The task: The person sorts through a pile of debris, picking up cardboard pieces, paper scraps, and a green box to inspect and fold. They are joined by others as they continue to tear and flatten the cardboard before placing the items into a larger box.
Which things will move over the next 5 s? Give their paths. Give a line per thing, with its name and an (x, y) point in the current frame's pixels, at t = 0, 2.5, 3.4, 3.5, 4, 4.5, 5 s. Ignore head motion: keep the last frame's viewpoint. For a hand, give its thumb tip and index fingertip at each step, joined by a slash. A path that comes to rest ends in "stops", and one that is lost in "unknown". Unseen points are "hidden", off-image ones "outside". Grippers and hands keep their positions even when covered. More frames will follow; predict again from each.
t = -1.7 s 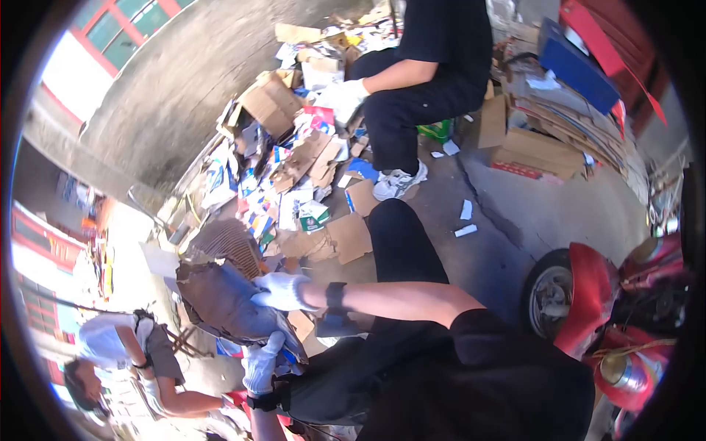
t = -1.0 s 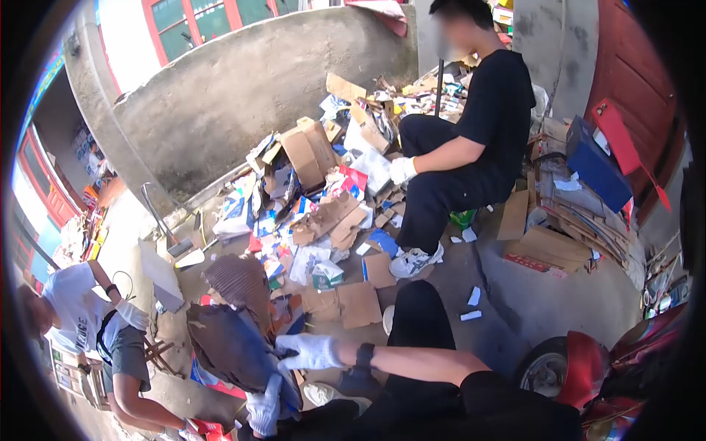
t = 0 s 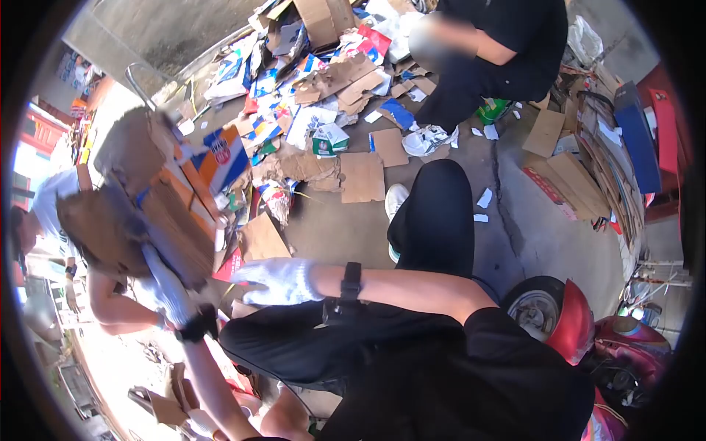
yellow printed cardboard piece with green edge: hidden (250, 217) (251, 230) (279, 240) (253, 237) (287, 215) (260, 187)
left hand: (147, 246)/(145, 252) (240, 247)/(236, 231) (229, 240)/(228, 236) (214, 246)/(180, 242) (278, 258)/(264, 225) (230, 203)/(218, 187) (243, 204)/(245, 195)
right hand: (249, 297)/(235, 279) (301, 219)/(281, 198) (290, 218)/(286, 215) (304, 229)/(302, 225) (301, 226)/(292, 221) (322, 207)/(316, 201) (290, 188)/(281, 159)

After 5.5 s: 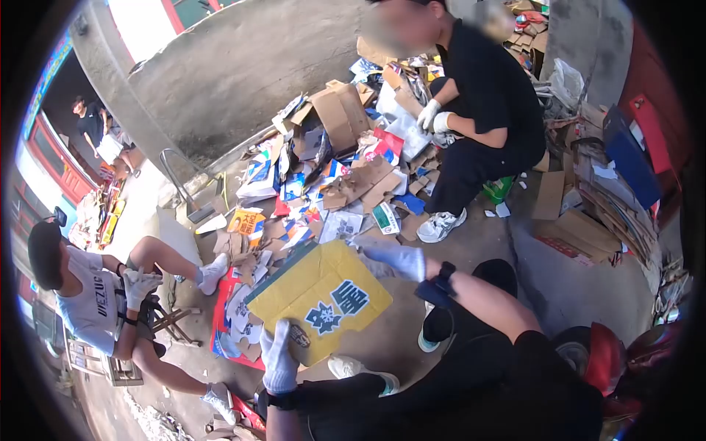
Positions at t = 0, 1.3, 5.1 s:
yellow printed cardboard piece with green edge: (320, 298) (312, 315) (493, 321)
left hand: (286, 321)/(281, 308) (275, 350)/(274, 338) (478, 333)/(469, 310)
right hand: (361, 251)/(350, 246) (375, 316)/(357, 313) (514, 354)/(496, 330)

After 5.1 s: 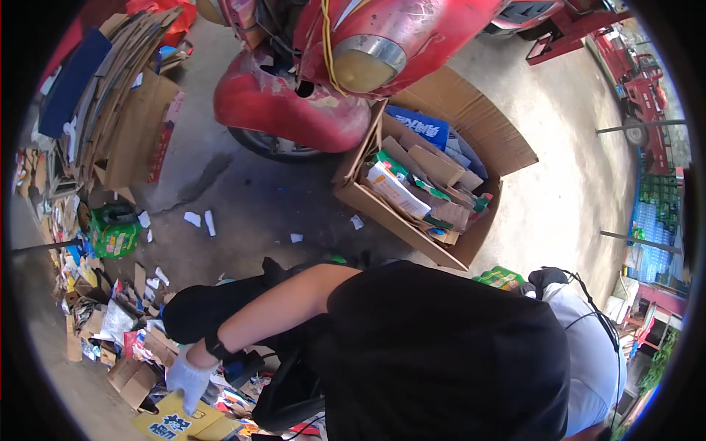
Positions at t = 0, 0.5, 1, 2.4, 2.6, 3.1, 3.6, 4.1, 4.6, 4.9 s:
yellow printed cardboard piece with green edge: (182, 423) (193, 420) (192, 401) (261, 419) (261, 419) hidden hidden hidden hidden hidden
left hand: (193, 440)/(186, 426) (207, 440)/(204, 432) (212, 414)/(211, 409) outside/(276, 435) outside outside outside (250, 437)/outside outside outside
right hand: (192, 414)/(189, 395) (181, 395)/(176, 387) (185, 377)/(185, 375) (267, 321)/(264, 308) (246, 364)/(243, 352) (247, 373)/(244, 368) (230, 414)/(222, 407) (234, 421)/(251, 423) (227, 432)/(239, 432) outside

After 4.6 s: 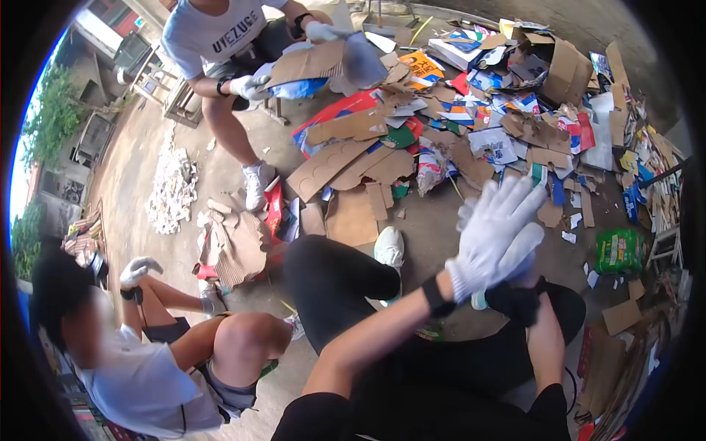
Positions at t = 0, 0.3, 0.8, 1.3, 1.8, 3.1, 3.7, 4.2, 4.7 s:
rounded brown cardboard piece with white and blue printed side: (300, 86) (300, 86) (300, 86) (300, 86) (300, 86) (226, 164) (392, 159) (513, 130) (459, 135)
left hand: (517, 214)/(518, 186) (532, 209)/(526, 177) (551, 193)/(539, 141) (538, 191)/(555, 140) (514, 228)/(510, 164) (258, 195)/(235, 168) (395, 228)/(404, 176) (460, 212)/(442, 148) (431, 191)/(416, 123)
right hand: (521, 197)/(495, 183) (555, 182)/(506, 148) (561, 208)/(540, 144) (544, 257)/(560, 180) (484, 294)/(511, 186) (520, 247)/(504, 223) (452, 214)/(441, 204) (503, 175)/(491, 173) (474, 185)/(469, 193)

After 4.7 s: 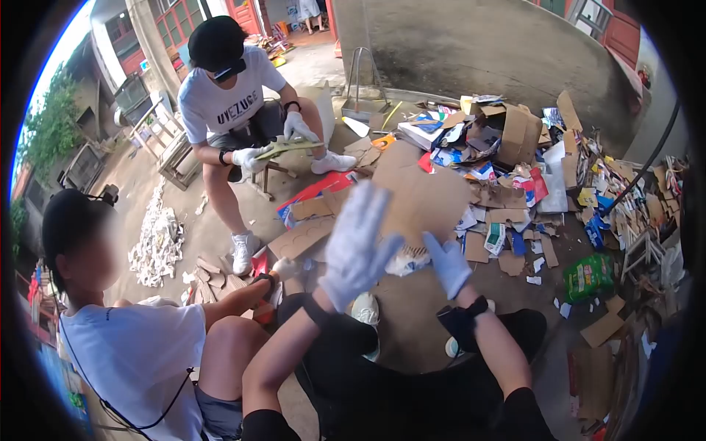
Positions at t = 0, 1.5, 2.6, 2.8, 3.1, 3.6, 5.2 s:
rounded brown cardboard piece with white and blue printed side: (417, 204) (288, 260) (280, 330) (275, 420) (274, 439) (267, 420) (378, 298)
left hand: (393, 234)/(383, 193) (268, 274)/(274, 272) (263, 335)/(262, 320) (254, 411)/(264, 407) outside outside (341, 317)/(340, 301)
right hand: (427, 237)/(426, 245) (450, 240)/(432, 245) (439, 249)/(422, 256) (430, 248)/(416, 256) (422, 251)/(407, 259) (432, 251)/(415, 260) (421, 296)/(418, 302)

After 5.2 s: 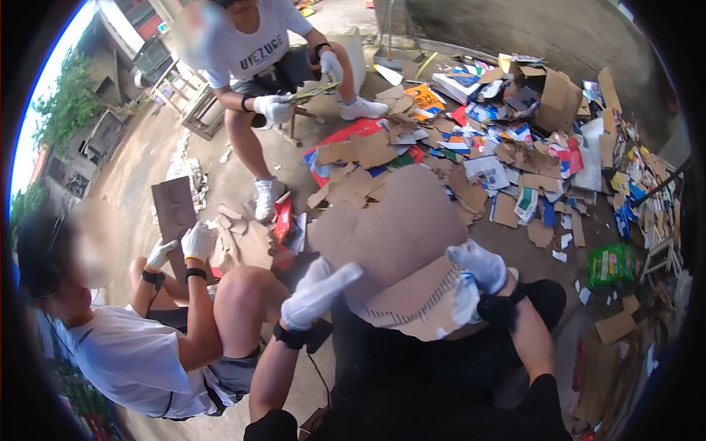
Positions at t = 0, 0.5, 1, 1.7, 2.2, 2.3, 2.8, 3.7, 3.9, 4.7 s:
rounded brown cardboard piece with white and blue printed side: (399, 251) (467, 275) (468, 292) (445, 274) (438, 289) (443, 291) (346, 369) (328, 362) (404, 289) (532, 260)
left hand: (358, 269)/(359, 251) (430, 307)/(443, 294) (420, 317)/(423, 303) (422, 297)/(410, 308) (404, 289)/(411, 281) (407, 291)/(415, 288) (297, 357)/(312, 344) (283, 371)/(300, 352) (357, 313)/(351, 307) (453, 280)/(458, 268)
right hand: (447, 254)/(444, 260) (519, 279)/(518, 254) (533, 298)/(527, 282) (468, 287)/(475, 277) (478, 262)/(475, 255) (483, 259)/(481, 253) (469, 251)/(442, 269) (446, 276)/(423, 282) (478, 288)/(444, 278) (591, 272)/(579, 251)

